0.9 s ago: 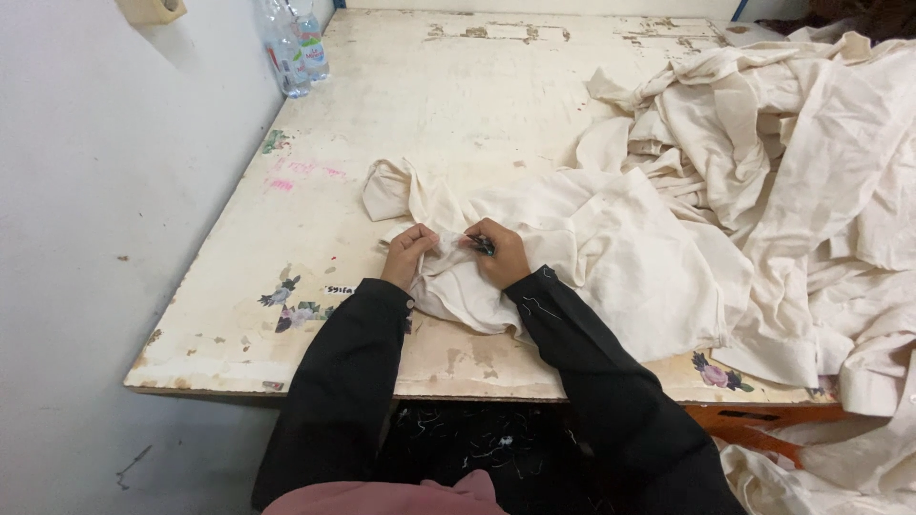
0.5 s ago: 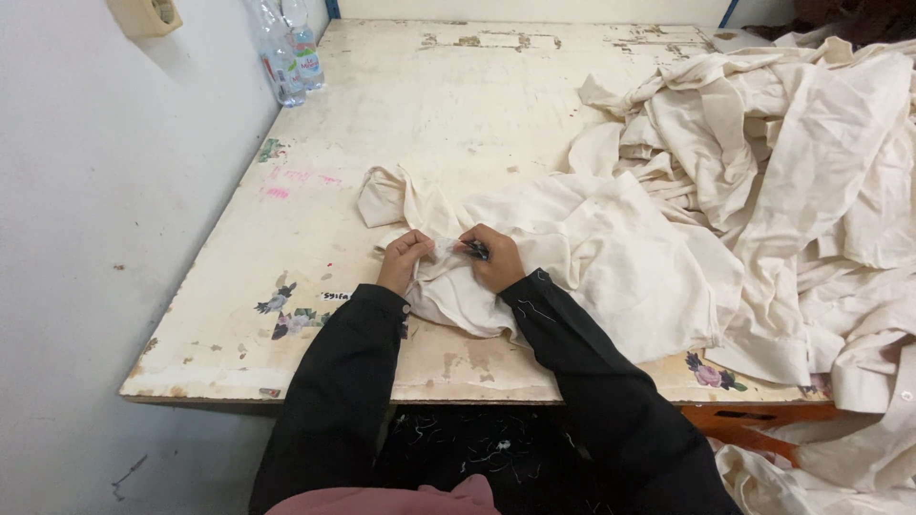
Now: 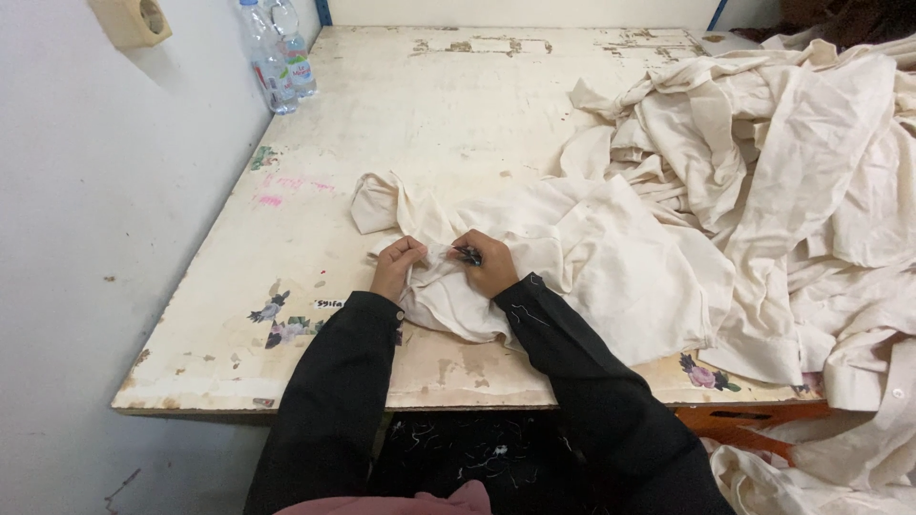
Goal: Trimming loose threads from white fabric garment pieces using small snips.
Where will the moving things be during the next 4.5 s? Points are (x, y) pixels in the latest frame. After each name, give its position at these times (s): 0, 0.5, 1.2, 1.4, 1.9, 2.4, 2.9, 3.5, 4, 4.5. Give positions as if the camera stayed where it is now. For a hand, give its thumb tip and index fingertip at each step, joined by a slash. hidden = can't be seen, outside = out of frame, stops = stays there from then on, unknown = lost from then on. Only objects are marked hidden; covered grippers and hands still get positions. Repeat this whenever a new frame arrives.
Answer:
small dark thread snips: (467, 255) (467, 255) (466, 253) (472, 251) (496, 258) (514, 260) (523, 251) (482, 252) (518, 228) (477, 226)
off-white button shirt: (551, 263) (548, 260) (546, 258) (546, 253) (522, 237) (502, 217) (513, 221) (510, 216) (502, 206) (504, 210)
left hand: (424, 248)/(423, 254) (425, 248)/(424, 254) (421, 244)/(421, 250) (427, 251)/(423, 249) (431, 244)/(426, 260) (416, 239)/(419, 262) (489, 295)/(490, 288) (455, 237)/(457, 241) (442, 220)/(450, 221) (445, 232)/(450, 232)
right hand: (451, 252)/(452, 246) (460, 256)/(453, 246) (464, 258)/(451, 243) (466, 258)/(454, 243) (486, 230)/(486, 238) (504, 246)/(501, 247) (503, 235)/(508, 241) (463, 239)/(460, 231) (490, 231)/(505, 230) (467, 232)/(465, 219)

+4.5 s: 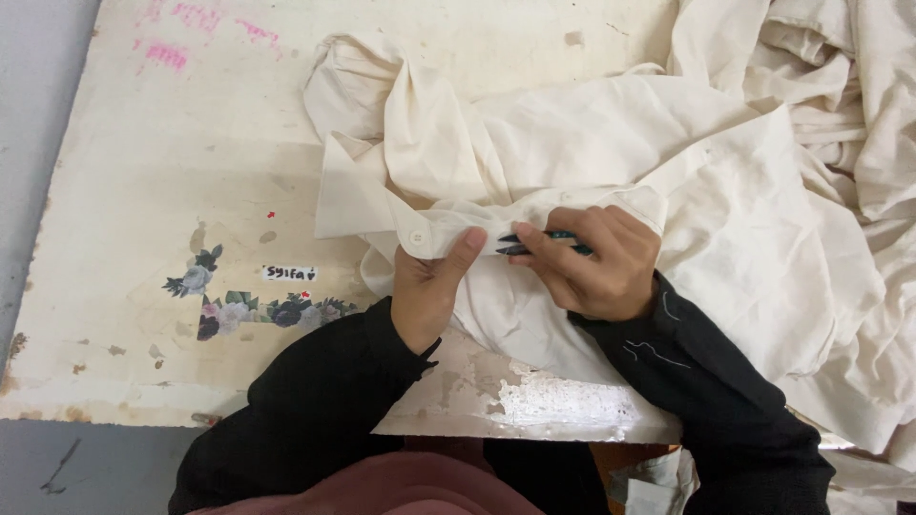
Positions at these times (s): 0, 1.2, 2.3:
small dark thread snips: (541, 243) (549, 250) (559, 273)
left hand: (479, 231)/(485, 216) (465, 233)/(453, 185) (437, 230)/(432, 202)
right hand: (520, 248)/(521, 224) (528, 260)/(544, 230) (540, 241)/(534, 232)

